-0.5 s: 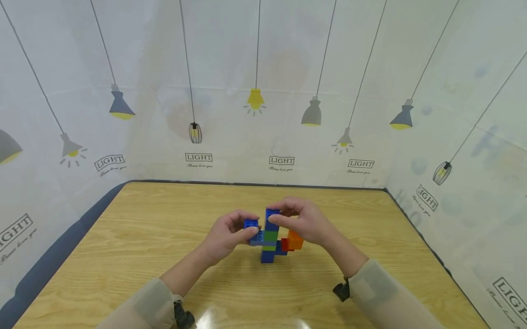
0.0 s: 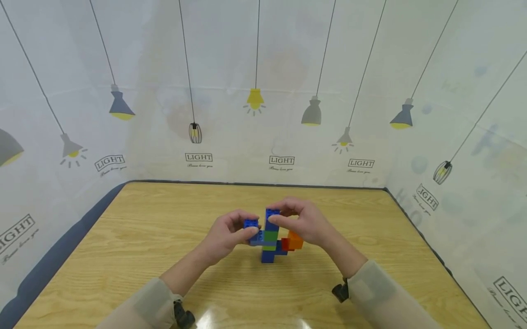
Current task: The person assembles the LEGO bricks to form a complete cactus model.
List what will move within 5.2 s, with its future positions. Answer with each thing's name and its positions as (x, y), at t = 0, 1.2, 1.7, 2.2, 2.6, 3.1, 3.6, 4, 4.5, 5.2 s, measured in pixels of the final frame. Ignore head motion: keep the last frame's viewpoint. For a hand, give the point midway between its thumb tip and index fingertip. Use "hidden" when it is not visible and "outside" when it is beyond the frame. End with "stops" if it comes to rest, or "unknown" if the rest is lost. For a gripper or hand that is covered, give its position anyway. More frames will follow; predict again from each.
multicolored LEGO cactus model: (270, 239) (270, 240) (270, 239) (270, 239) (270, 240) (271, 240) (271, 238) (270, 233) (269, 228) (267, 222)
left hand: (258, 221) (259, 221) (259, 221) (257, 221) (255, 221) (252, 227) (252, 226) (252, 221) (253, 215) (251, 209)
right hand: (269, 212) (270, 213) (270, 213) (272, 210) (292, 217) (296, 234) (296, 234) (295, 230) (293, 226) (289, 220)

